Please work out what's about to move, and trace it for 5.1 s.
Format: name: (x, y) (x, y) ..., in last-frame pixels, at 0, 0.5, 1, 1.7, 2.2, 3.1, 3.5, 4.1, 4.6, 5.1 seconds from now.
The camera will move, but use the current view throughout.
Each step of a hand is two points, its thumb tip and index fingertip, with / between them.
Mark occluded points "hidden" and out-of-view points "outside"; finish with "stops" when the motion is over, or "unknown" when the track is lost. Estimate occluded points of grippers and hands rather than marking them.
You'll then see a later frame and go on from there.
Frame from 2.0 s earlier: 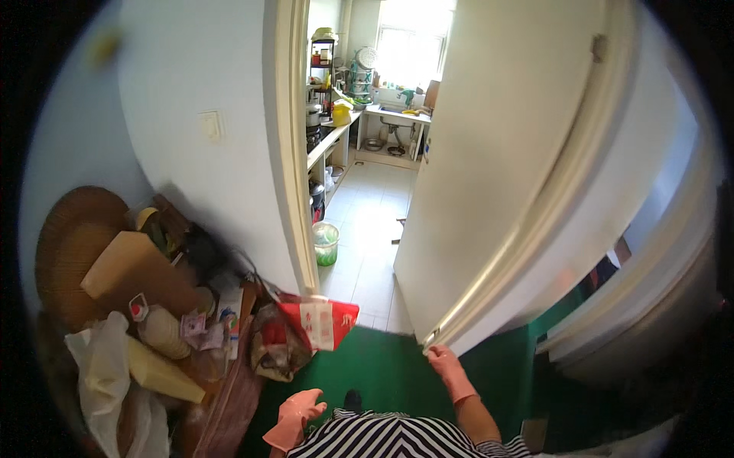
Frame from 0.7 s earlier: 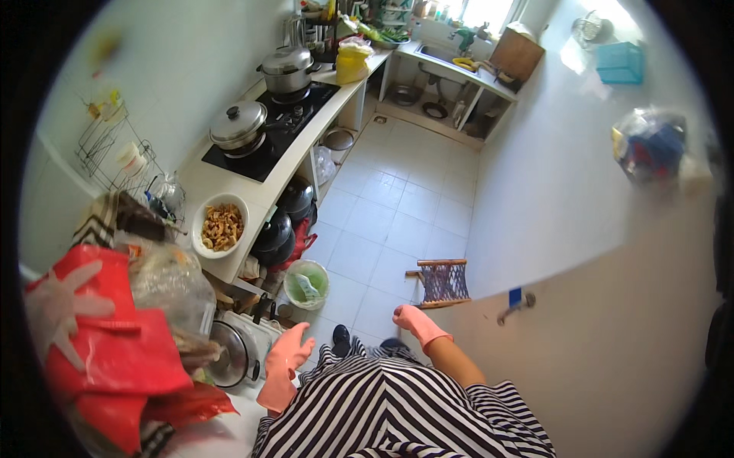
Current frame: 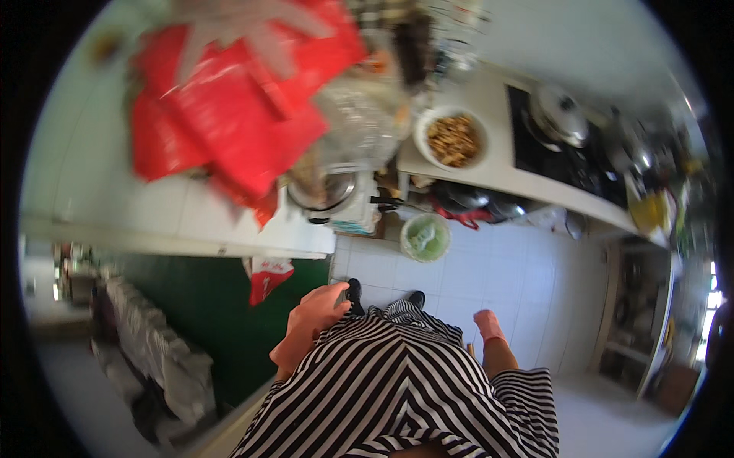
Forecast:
left hand: (346, 306)/(343, 287) (248, 318)/(242, 303) (184, 340)/(185, 337) (127, 317)/(130, 315) (115, 325)/(118, 327) (90, 286)/(92, 288) (76, 259)/(77, 259) (76, 260)/(78, 263) (68, 255)/(69, 257) (66, 256)/(67, 258)
right hand: (473, 320)/(474, 321) (380, 270)/(388, 269) (248, 246)/(255, 245) (195, 257)/(200, 254) (145, 259)/(147, 259) (106, 239)/(108, 240) (107, 230)/(109, 230) (90, 225)/(91, 226) (87, 227)/(87, 227) (82, 228)/(82, 228)

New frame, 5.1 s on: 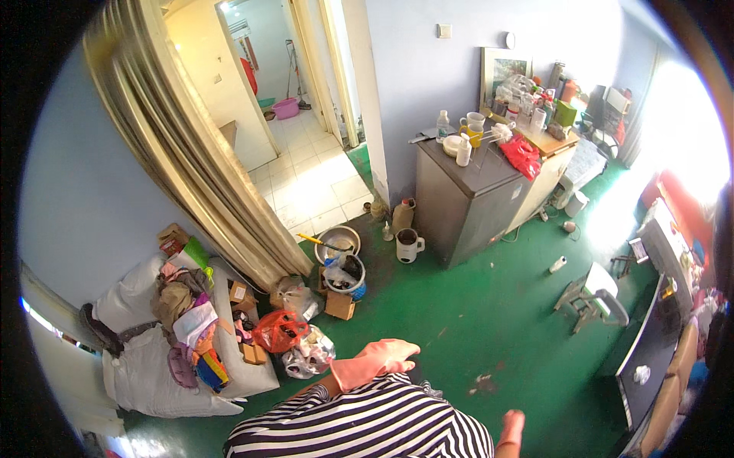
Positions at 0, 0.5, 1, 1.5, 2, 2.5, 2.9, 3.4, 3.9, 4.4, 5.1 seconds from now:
left hand: (404, 366)/(405, 354) (479, 264)/(476, 257) (567, 231)/(564, 232) (584, 194)/(580, 194) (594, 166)/(593, 167) (609, 169)/(605, 170) (622, 159)/(622, 161) (630, 147)/(631, 149) (636, 143)/(636, 145) (630, 133)/(630, 133) (640, 133)/(640, 134)
right hand: (502, 408)/(499, 410) (524, 354)/(520, 356) (544, 358)/(540, 362) (596, 254)/(594, 257) (593, 261)/(590, 264) (615, 242)/(614, 245) (635, 214)/(634, 216) (634, 223)/(634, 227) (640, 196)/(639, 199) (643, 164)/(642, 165) (645, 146)/(645, 146)

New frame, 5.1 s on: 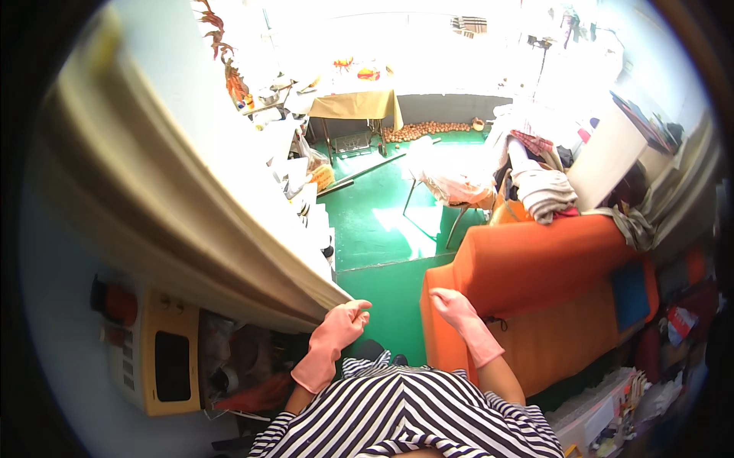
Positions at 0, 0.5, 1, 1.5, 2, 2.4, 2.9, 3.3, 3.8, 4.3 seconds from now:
long-handled metal floor squeegee with green joint: (376, 166) (376, 166) (376, 166) (376, 166) (376, 166) (367, 177) (365, 185) (366, 173) (331, 128) (319, 100)
left hand: (368, 316)/(371, 305) (369, 180)/(367, 177) (374, 135)/(372, 137) (345, 120)/(344, 125) (350, 141)/(349, 144) (363, 157)/(367, 159) (366, 158)/(370, 160) (362, 153)/(363, 153) (337, 128)/(335, 130) (333, 91)/(326, 104)
right hand: (437, 298)/(434, 293) (421, 188)/(424, 182) (417, 137)/(419, 134) (389, 132)/(391, 135) (370, 155)/(372, 154) (369, 170)/(367, 170) (368, 174)/(368, 174) (369, 160)/(370, 160) (333, 126)/(330, 128) (322, 102)/(317, 106)

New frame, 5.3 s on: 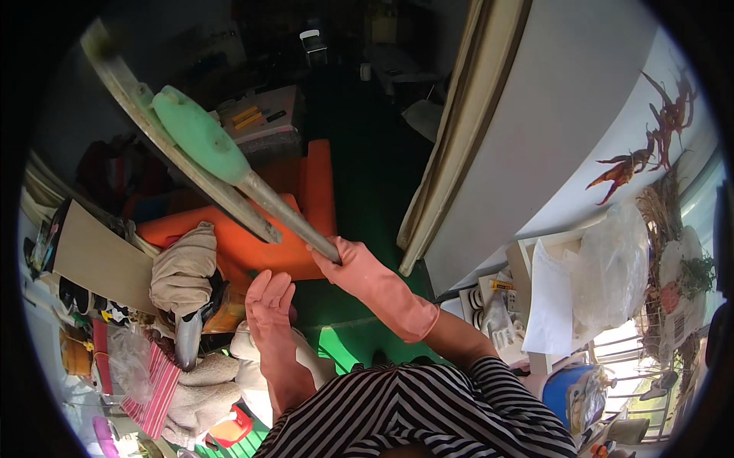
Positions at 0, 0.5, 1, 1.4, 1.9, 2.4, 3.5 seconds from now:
long-handled metal floor squeegee with green joint: (303, 228) (346, 66) (361, 49) (379, 50) (376, 58) (362, 50) (346, 30)
left hand: (251, 307)/(265, 276) (311, 200)/(318, 201) (304, 123)/(309, 124) (299, 80)/(302, 81) (325, 47)/(329, 48) (303, 47)/(305, 51) (324, 25)/(323, 29)
right hand: (317, 258)/(316, 254) (338, 86)/(336, 90) (355, 60)/(353, 62) (373, 57)/(373, 60) (375, 62)/(376, 66) (362, 55)/(363, 57) (345, 32)/(346, 34)

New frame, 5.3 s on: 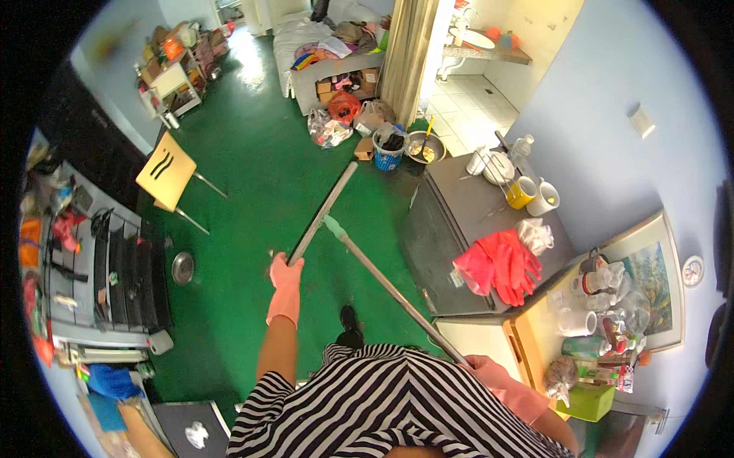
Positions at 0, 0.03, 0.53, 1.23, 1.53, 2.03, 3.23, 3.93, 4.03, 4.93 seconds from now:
long-handled metal floor squeegee with green joint: (390, 289) (389, 284) (394, 176) (435, 129) (464, 102) (477, 109) (523, 92) (548, 76) (553, 76) (563, 74)
left hand: (301, 261)/(284, 253) (299, 253)/(280, 245) (334, 153)/(321, 150) (326, 146)/(327, 148) (375, 109)/(375, 113) (395, 105)/(394, 112) (515, 89)/(518, 93) (550, 102)/(551, 99) (555, 101)/(555, 100) (559, 89)/(558, 88)
right hand: (457, 367)/(455, 372) (454, 362)/(452, 368) (413, 244)/(406, 252) (415, 145)/(412, 151) (449, 115)/(449, 118) (466, 115)/(464, 118) (517, 93)/(516, 91) (568, 61)/(562, 62) (563, 57)/(560, 58) (571, 63)/(571, 61)

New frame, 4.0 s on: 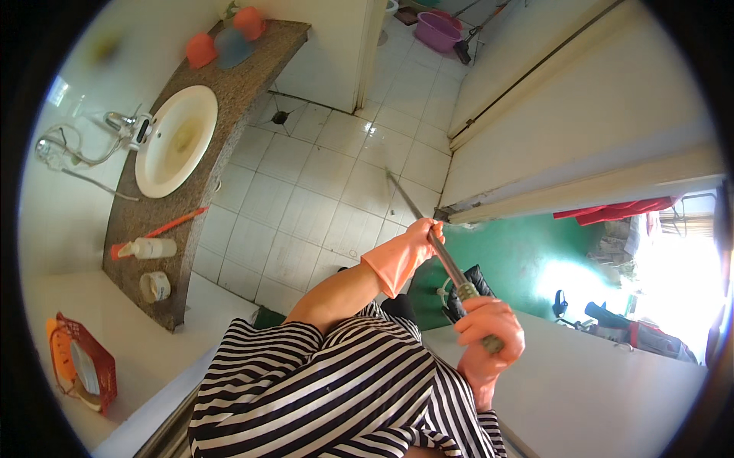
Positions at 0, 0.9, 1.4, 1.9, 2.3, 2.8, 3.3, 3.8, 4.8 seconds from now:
long-handled metal floor squeegee with green joint: (415, 212) (432, 110) (400, 68) (354, 73) (358, 145) (394, 225) (364, 230) (335, 129) (299, 184)
left hand: (436, 223)/(437, 225) (422, 124)/(418, 129) (408, 91)/(411, 91) (367, 90)/(367, 89) (338, 143)/(342, 140) (367, 222)/(370, 220) (347, 222)/(349, 219) (346, 108)/(348, 105) (305, 191)/(308, 190)
right hand: (484, 341)/(469, 319) (484, 108)/(483, 100) (470, 40)/(481, 25) outside outside (376, 78)/(399, 81) (345, 80)/(375, 86) outside/(408, 7) (340, 66)/(361, 80)

